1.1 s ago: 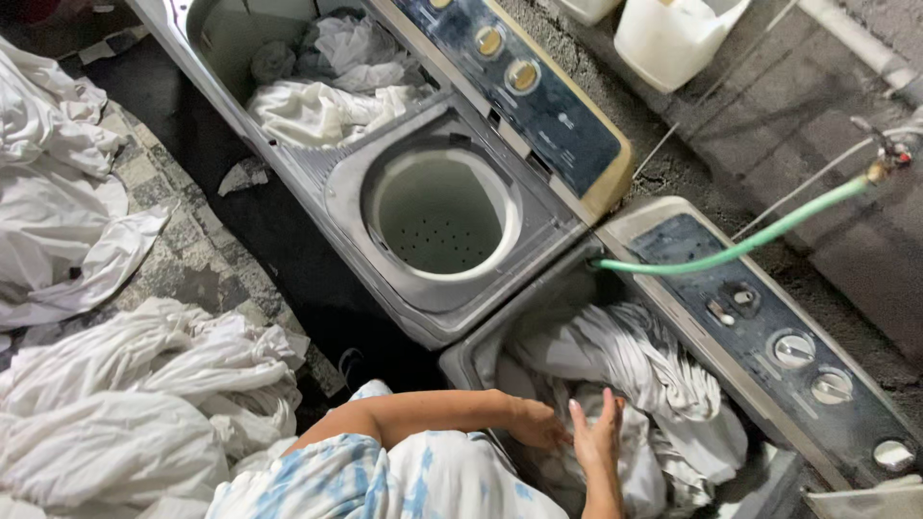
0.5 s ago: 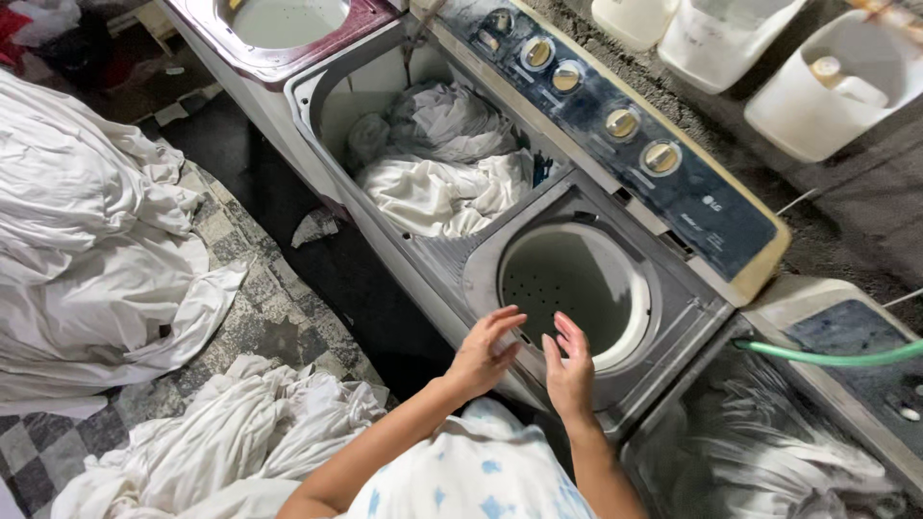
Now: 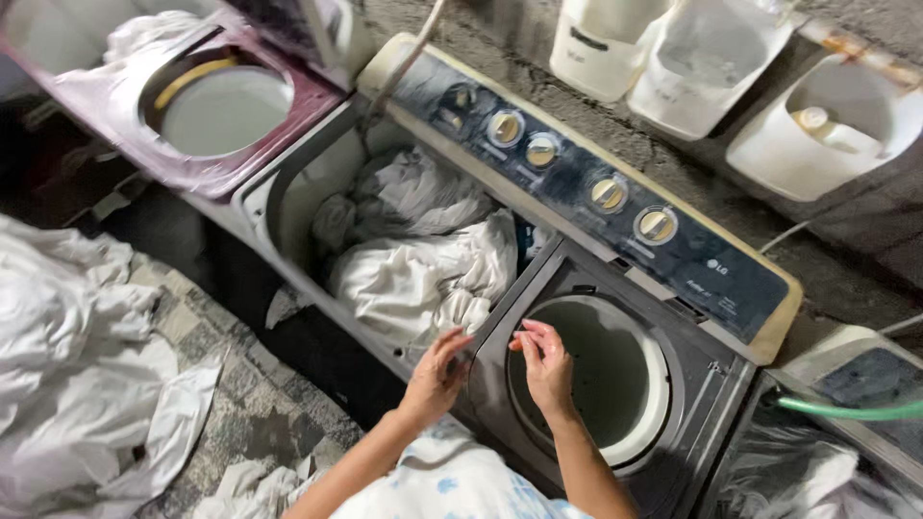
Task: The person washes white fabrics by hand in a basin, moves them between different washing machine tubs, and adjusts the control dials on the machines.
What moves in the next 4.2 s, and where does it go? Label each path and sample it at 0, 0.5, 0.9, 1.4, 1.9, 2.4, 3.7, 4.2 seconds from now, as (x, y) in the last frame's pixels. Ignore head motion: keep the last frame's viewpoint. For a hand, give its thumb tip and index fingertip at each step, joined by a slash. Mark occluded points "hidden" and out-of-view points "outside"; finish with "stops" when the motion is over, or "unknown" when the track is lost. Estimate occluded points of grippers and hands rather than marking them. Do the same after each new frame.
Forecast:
left hand: (466, 367)/(470, 338) (429, 287)/(434, 269) (406, 226)/(417, 206) (414, 218)/(426, 198) (417, 217)/(428, 199) (417, 216)/(425, 198) (399, 243)/(390, 201) (256, 294)/(235, 275)
right hand: (523, 333)/(523, 321) (480, 194)/(480, 191) (588, 31)/(588, 28) (589, 61)/(593, 60) (576, 33)/(586, 38) (586, 59)/(597, 51) (394, 230)/(389, 229) (232, 269)/(211, 242)

